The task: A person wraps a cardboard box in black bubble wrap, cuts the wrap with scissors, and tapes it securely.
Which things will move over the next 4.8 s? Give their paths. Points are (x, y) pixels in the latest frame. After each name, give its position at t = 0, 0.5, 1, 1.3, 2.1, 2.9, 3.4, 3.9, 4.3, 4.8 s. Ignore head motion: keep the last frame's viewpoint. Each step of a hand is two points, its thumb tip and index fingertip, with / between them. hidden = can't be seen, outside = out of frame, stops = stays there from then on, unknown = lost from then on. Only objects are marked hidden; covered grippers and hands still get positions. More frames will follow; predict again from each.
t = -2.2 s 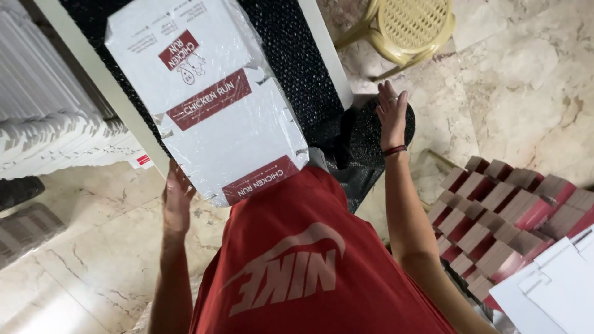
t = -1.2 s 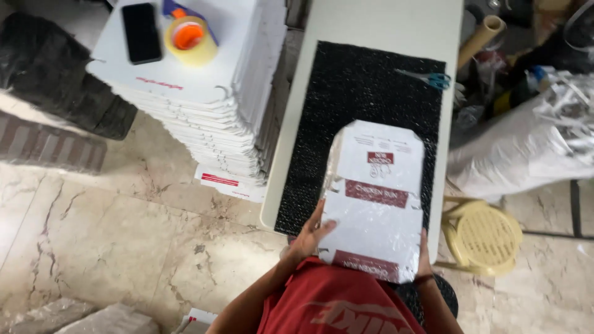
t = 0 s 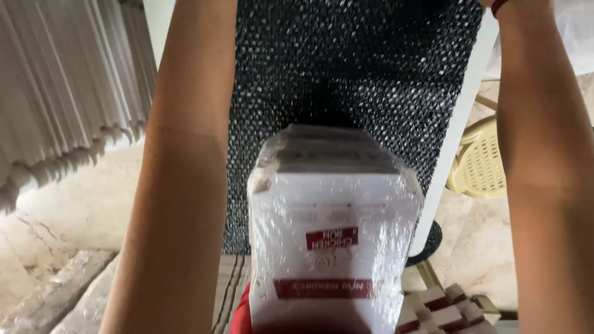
black bubble wrap sheet: hidden hidden (335, 210) (334, 248) (336, 232) (328, 160) (322, 145) (313, 286) (303, 313) (309, 332)
teal-handled scissors: hidden hidden hidden outside outside (424, 313) (383, 307) outside outside outside

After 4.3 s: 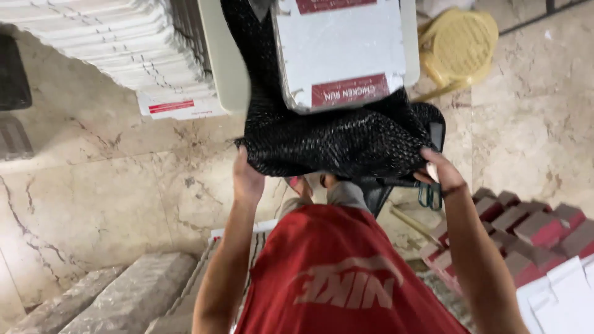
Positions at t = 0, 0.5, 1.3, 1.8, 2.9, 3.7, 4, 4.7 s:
black bubble wrap sheet: (334, 141) (344, 145) (355, 138) (360, 137) (364, 12) (352, 15) (392, 39) (369, 155)
teal-handled scissors: (432, 178) (451, 197) (498, 155) (505, 145) outside outside (554, 61) (288, 251)
left hand: (244, 138)/(258, 130) (293, 161)/(290, 146) (269, 154)/(259, 138) (236, 104)/(238, 90) outside outside outside/(269, 8) (396, 193)/(391, 209)
right hand: (420, 149)/(421, 149) (425, 172)/(431, 171) (464, 143)/(492, 156) (514, 104)/(505, 97) outside outside (533, 26)/(539, 32) (298, 236)/(287, 237)

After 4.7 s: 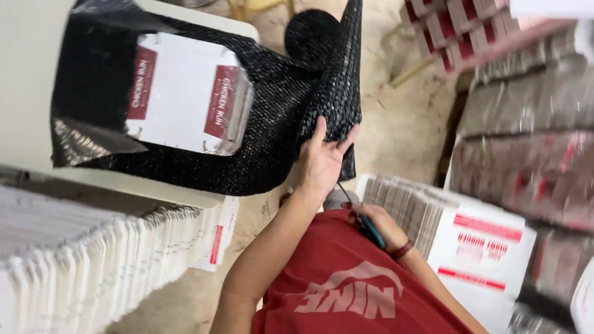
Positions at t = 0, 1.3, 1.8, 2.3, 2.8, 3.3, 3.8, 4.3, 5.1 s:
black bubble wrap sheet: (278, 121) (316, 191) (322, 184) (333, 193) (324, 191) (300, 181) (305, 189) (292, 178) (292, 168)
teal-handled scissors: (360, 218) (349, 292) (347, 263) (349, 251) (335, 245) (321, 226) (324, 207) (353, 184) (377, 210)
left hand: (323, 108)/(337, 116) (352, 219)/(364, 231) (338, 215)/(343, 234) (340, 221)/(342, 245) (325, 227)/(330, 254) (290, 236)/(298, 252) (288, 242)/(297, 248) (270, 257)/(279, 248) (268, 246)/(280, 246)
right hand: (350, 203)/(348, 212) (354, 315)/(337, 300) (350, 280)/(336, 272) (352, 263)/(337, 260) (340, 255)/(324, 250) (324, 234)/(312, 228) (326, 214)/(315, 212) (355, 191)/(346, 185) (360, 226)/(360, 228)

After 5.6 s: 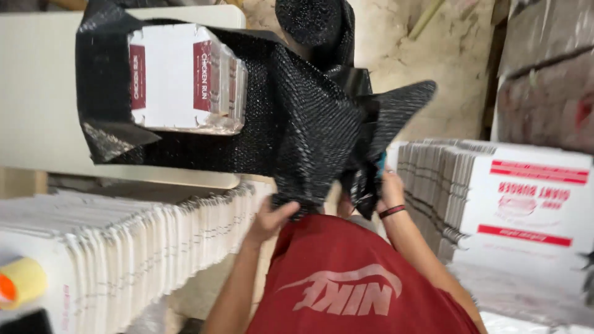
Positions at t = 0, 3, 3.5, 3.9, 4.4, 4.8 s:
black bubble wrap sheet: (292, 121) (125, 99) (140, 117) (133, 112) (132, 83) (96, 28)
left hand: (295, 203)/(297, 195) (140, 86)/(153, 92) (136, 85)/(144, 85) (132, 79)/(145, 81) (111, 34)/(151, 55) (87, 6)/(58, 5)

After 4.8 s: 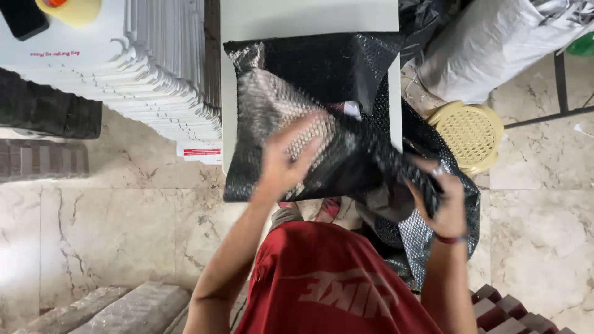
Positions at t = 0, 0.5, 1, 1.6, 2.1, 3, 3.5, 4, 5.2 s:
black bubble wrap sheet: (316, 125) (314, 172) (305, 128) (316, 131) (316, 111) (312, 111) (313, 106) (323, 108) (324, 110)
left hand: (326, 139)/(322, 113) (236, 194)/(239, 186) (223, 134)/(227, 131) (250, 99)/(258, 107) (224, 19)/(217, 23) (227, 82)/(211, 79) (324, 100)/(314, 74) (303, 96)/(321, 80) (250, 123)/(262, 125)
right hand: (404, 185)/(409, 161) (441, 199)/(441, 195) (395, 105)/(408, 106) (366, 95)/(368, 95) outside (317, 106)/(305, 75) (324, 67)/(319, 55) (327, 78)/(316, 65) (323, 99)/(317, 83)

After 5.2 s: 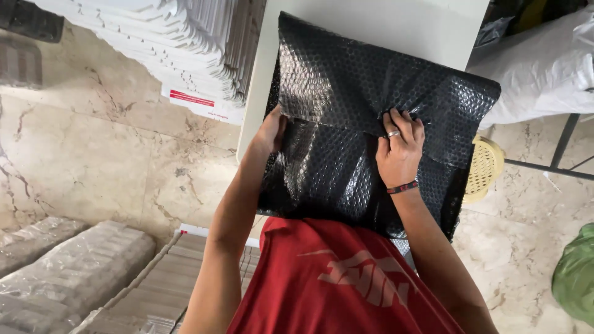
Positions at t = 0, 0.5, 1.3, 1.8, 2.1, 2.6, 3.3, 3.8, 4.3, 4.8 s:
black bubble wrap sheet: (371, 135) (364, 128) (368, 131) (375, 138) (378, 133) (390, 142) (387, 138) (385, 137) (390, 140) (389, 142)
left hand: (278, 113)/(289, 117) (271, 88)/(277, 89) (277, 98)/(272, 89) (371, 137)/(395, 106) (371, 132)/(389, 119) (371, 131)/(391, 120) (368, 131)/(390, 119) (374, 132)/(394, 122) stops
right hand: (382, 132)/(383, 113) (382, 129)/(378, 114) (384, 130)/(380, 115) (379, 130)/(382, 120) (441, 149)/(465, 131) (469, 163)/(475, 151) (467, 156)/(467, 153) (458, 159)/(461, 151) (483, 156)/(471, 152) (468, 144)/(466, 151)

